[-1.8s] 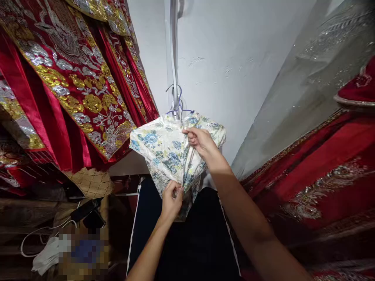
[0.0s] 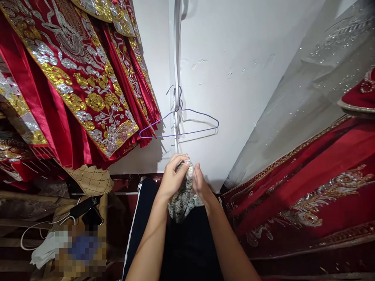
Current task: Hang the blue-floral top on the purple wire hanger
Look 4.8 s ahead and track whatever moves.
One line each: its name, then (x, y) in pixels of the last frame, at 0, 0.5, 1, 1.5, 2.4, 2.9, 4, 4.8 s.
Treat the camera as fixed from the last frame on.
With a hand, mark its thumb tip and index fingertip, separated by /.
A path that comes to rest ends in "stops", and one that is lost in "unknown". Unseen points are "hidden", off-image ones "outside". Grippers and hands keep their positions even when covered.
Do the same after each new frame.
blue-floral top: (184, 197) (176, 173) (169, 166) (168, 165) (185, 166) (174, 170) (185, 163) (175, 213)
purple wire hanger: (179, 123) (179, 123) (179, 123) (179, 124) (188, 121) (188, 125) (184, 122) (158, 154)
left hand: (190, 163)/(191, 162) (155, 173)/(149, 177) (146, 141)/(138, 146) (148, 130)/(139, 136) (144, 145)/(140, 147) (160, 118)/(162, 114) (142, 132)/(143, 130) (166, 140)/(170, 149)
right hand: (192, 164)/(178, 166) (187, 140)/(183, 131) (204, 146)/(198, 144) (194, 147)/(191, 149) (202, 139)/(200, 141) (196, 149)/(191, 150) (234, 125)/(220, 130) (189, 226)/(171, 191)

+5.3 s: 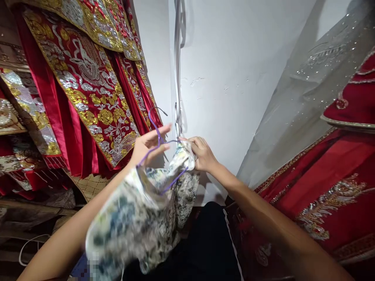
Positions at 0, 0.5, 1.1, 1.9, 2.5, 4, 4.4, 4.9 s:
blue-floral top: (146, 215) (179, 175) (166, 168) (174, 172) (179, 169) (179, 166) (178, 164) (186, 176)
purple wire hanger: (161, 160) (176, 135) (173, 138) stops
left hand: (172, 147)/(171, 129) (160, 178)/(158, 172) (160, 190)/(158, 183) (167, 197)/(157, 185) (183, 197)/(181, 190) (172, 152)/(169, 141) (138, 133)/(141, 135) (157, 173)/(156, 175)
right hand: (182, 159)/(179, 139) (198, 144)/(199, 123) (177, 182)/(178, 190) (190, 189)/(190, 198) (183, 198)/(185, 206) (181, 143)/(179, 146) (181, 154)/(184, 159) (195, 173)/(192, 176)

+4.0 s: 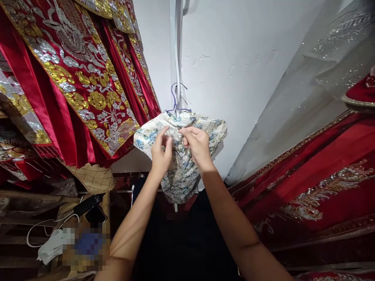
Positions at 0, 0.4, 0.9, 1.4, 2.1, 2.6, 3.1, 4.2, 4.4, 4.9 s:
blue-floral top: (180, 155) (179, 152) (186, 164) (182, 201) (177, 175) (176, 168) (177, 169) (181, 156) (185, 148) (172, 206)
purple wire hanger: (178, 113) (178, 113) (178, 113) (178, 113) (178, 113) (186, 124) (186, 122) (175, 116) (165, 107) (168, 152)
left hand: (173, 140)/(170, 128) (135, 120)/(139, 122) (157, 162)/(156, 164) (180, 160)/(182, 160) (150, 168)/(146, 173) (148, 144)/(141, 149) (149, 133)/(158, 120) (148, 119)/(144, 132) (155, 115)/(150, 123) (185, 130)/(192, 135)
right hand: (182, 130)/(181, 133) (182, 142)/(184, 148) (195, 161)/(193, 165) unknown

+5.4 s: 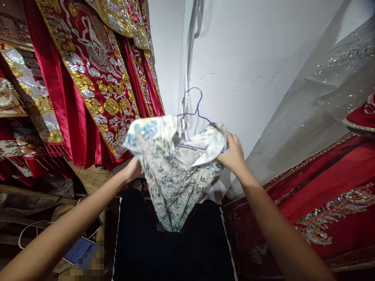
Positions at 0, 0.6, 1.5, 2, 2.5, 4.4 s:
blue-floral top: (175, 168) (179, 170) (178, 171) (177, 171) (188, 165) (176, 160)
purple wire hanger: (196, 129) (190, 135) stops
right hand: (212, 149)/(220, 131) (205, 168)/(206, 157) (187, 186)/(189, 182) (196, 186)/(195, 188) (192, 187)/(189, 187) (171, 165)/(175, 167)

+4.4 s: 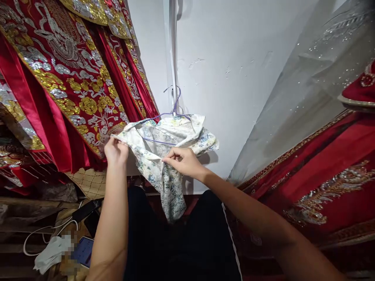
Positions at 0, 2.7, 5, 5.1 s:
blue-floral top: (169, 156) (185, 177) (181, 164) (179, 162)
purple wire hanger: (173, 127) (173, 127) (177, 122) (178, 121)
left hand: (113, 132)/(118, 134) (167, 187)/(158, 187) (146, 131)/(148, 136) (146, 129)/(148, 132)
right hand: (163, 161)/(168, 164) (198, 142)/(199, 151) (225, 125)/(214, 130) (226, 127)/(214, 131)

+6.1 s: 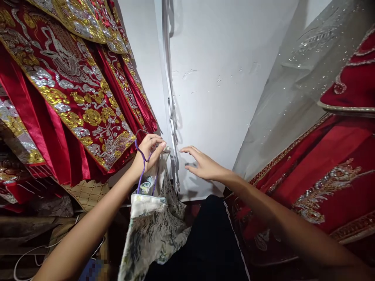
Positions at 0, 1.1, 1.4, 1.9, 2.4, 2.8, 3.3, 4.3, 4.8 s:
blue-floral top: (154, 219) (170, 167) (177, 174) (170, 170) (177, 164) (178, 163) (174, 164) (163, 162) (179, 176)
purple wire hanger: (145, 168) (170, 119) (174, 134) stops
left hand: (165, 143)/(165, 145) (151, 179)/(151, 171) (162, 195)/(160, 188) (179, 210)/(171, 194) (178, 195)/(172, 186) (180, 184)/(181, 183) (187, 196)/(188, 199) (110, 129)/(113, 134) (142, 170)/(142, 172)
right hand: (187, 167)/(179, 154) (199, 130)/(199, 115) (211, 149)/(218, 136) (187, 181)/(187, 183) (191, 186)/(190, 188) (181, 179)/(180, 182) (177, 129)/(177, 132) (173, 166)/(171, 167) (193, 187)/(195, 190)

